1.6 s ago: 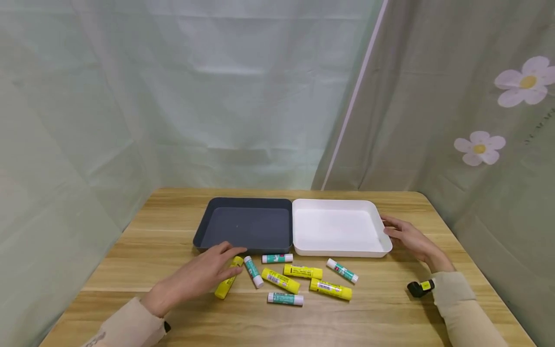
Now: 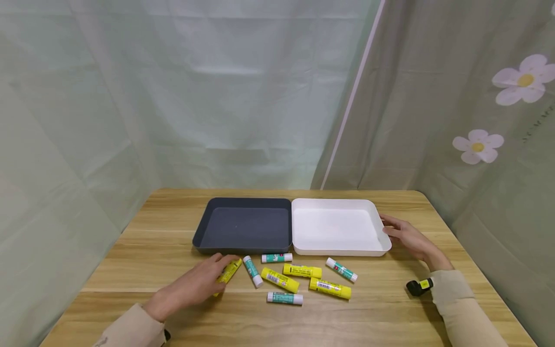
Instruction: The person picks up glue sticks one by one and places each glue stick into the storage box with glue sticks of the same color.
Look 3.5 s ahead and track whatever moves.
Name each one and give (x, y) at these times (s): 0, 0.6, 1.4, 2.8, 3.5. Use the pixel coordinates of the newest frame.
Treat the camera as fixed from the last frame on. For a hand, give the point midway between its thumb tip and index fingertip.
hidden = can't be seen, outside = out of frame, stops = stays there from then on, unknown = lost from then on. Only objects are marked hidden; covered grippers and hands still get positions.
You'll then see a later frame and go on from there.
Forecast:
yellow glue stick: (228, 275) (227, 270) (243, 243) (261, 207) (260, 209)
left hand: (222, 275) (220, 273) (238, 243) (255, 208) (253, 210)

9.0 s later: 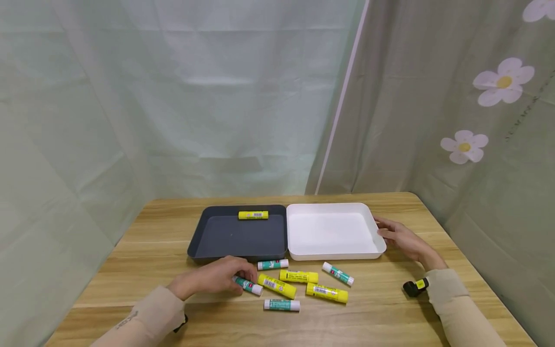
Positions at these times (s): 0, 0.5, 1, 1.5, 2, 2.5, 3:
green and white glue stick: (247, 285) (246, 284) (254, 273) (272, 258) (289, 243) (298, 231) (309, 220)
left hand: (240, 290) (240, 288) (247, 276) (265, 259) (281, 244) (291, 232) (301, 221)

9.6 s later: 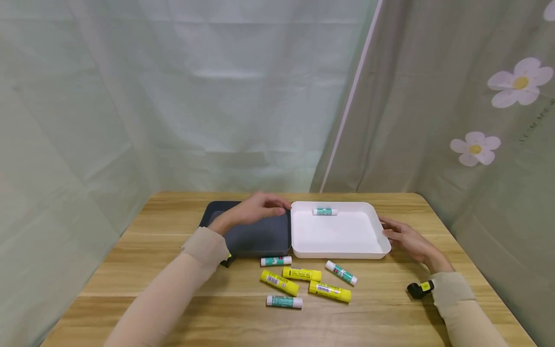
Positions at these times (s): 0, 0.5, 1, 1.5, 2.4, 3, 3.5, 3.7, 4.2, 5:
green and white glue stick: (284, 302) (284, 302) (284, 302) (284, 302) (285, 303) (286, 303) (286, 303) (286, 303) (289, 299) (308, 268)
left hand: (278, 211) (279, 237) (278, 274) (276, 294) (275, 306) (276, 309) (276, 308) (276, 308) (277, 302) (297, 271)

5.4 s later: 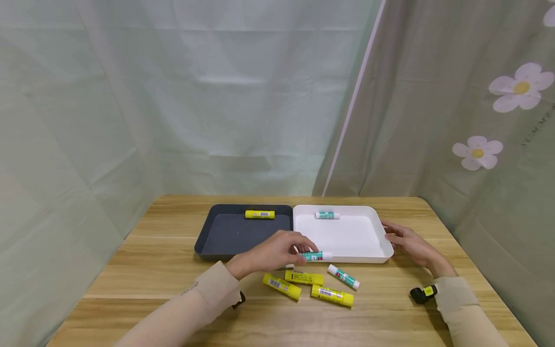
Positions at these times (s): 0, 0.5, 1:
green and white glue stick: (316, 256) (318, 244) (318, 229)
left hand: (304, 258) (306, 246) (307, 232)

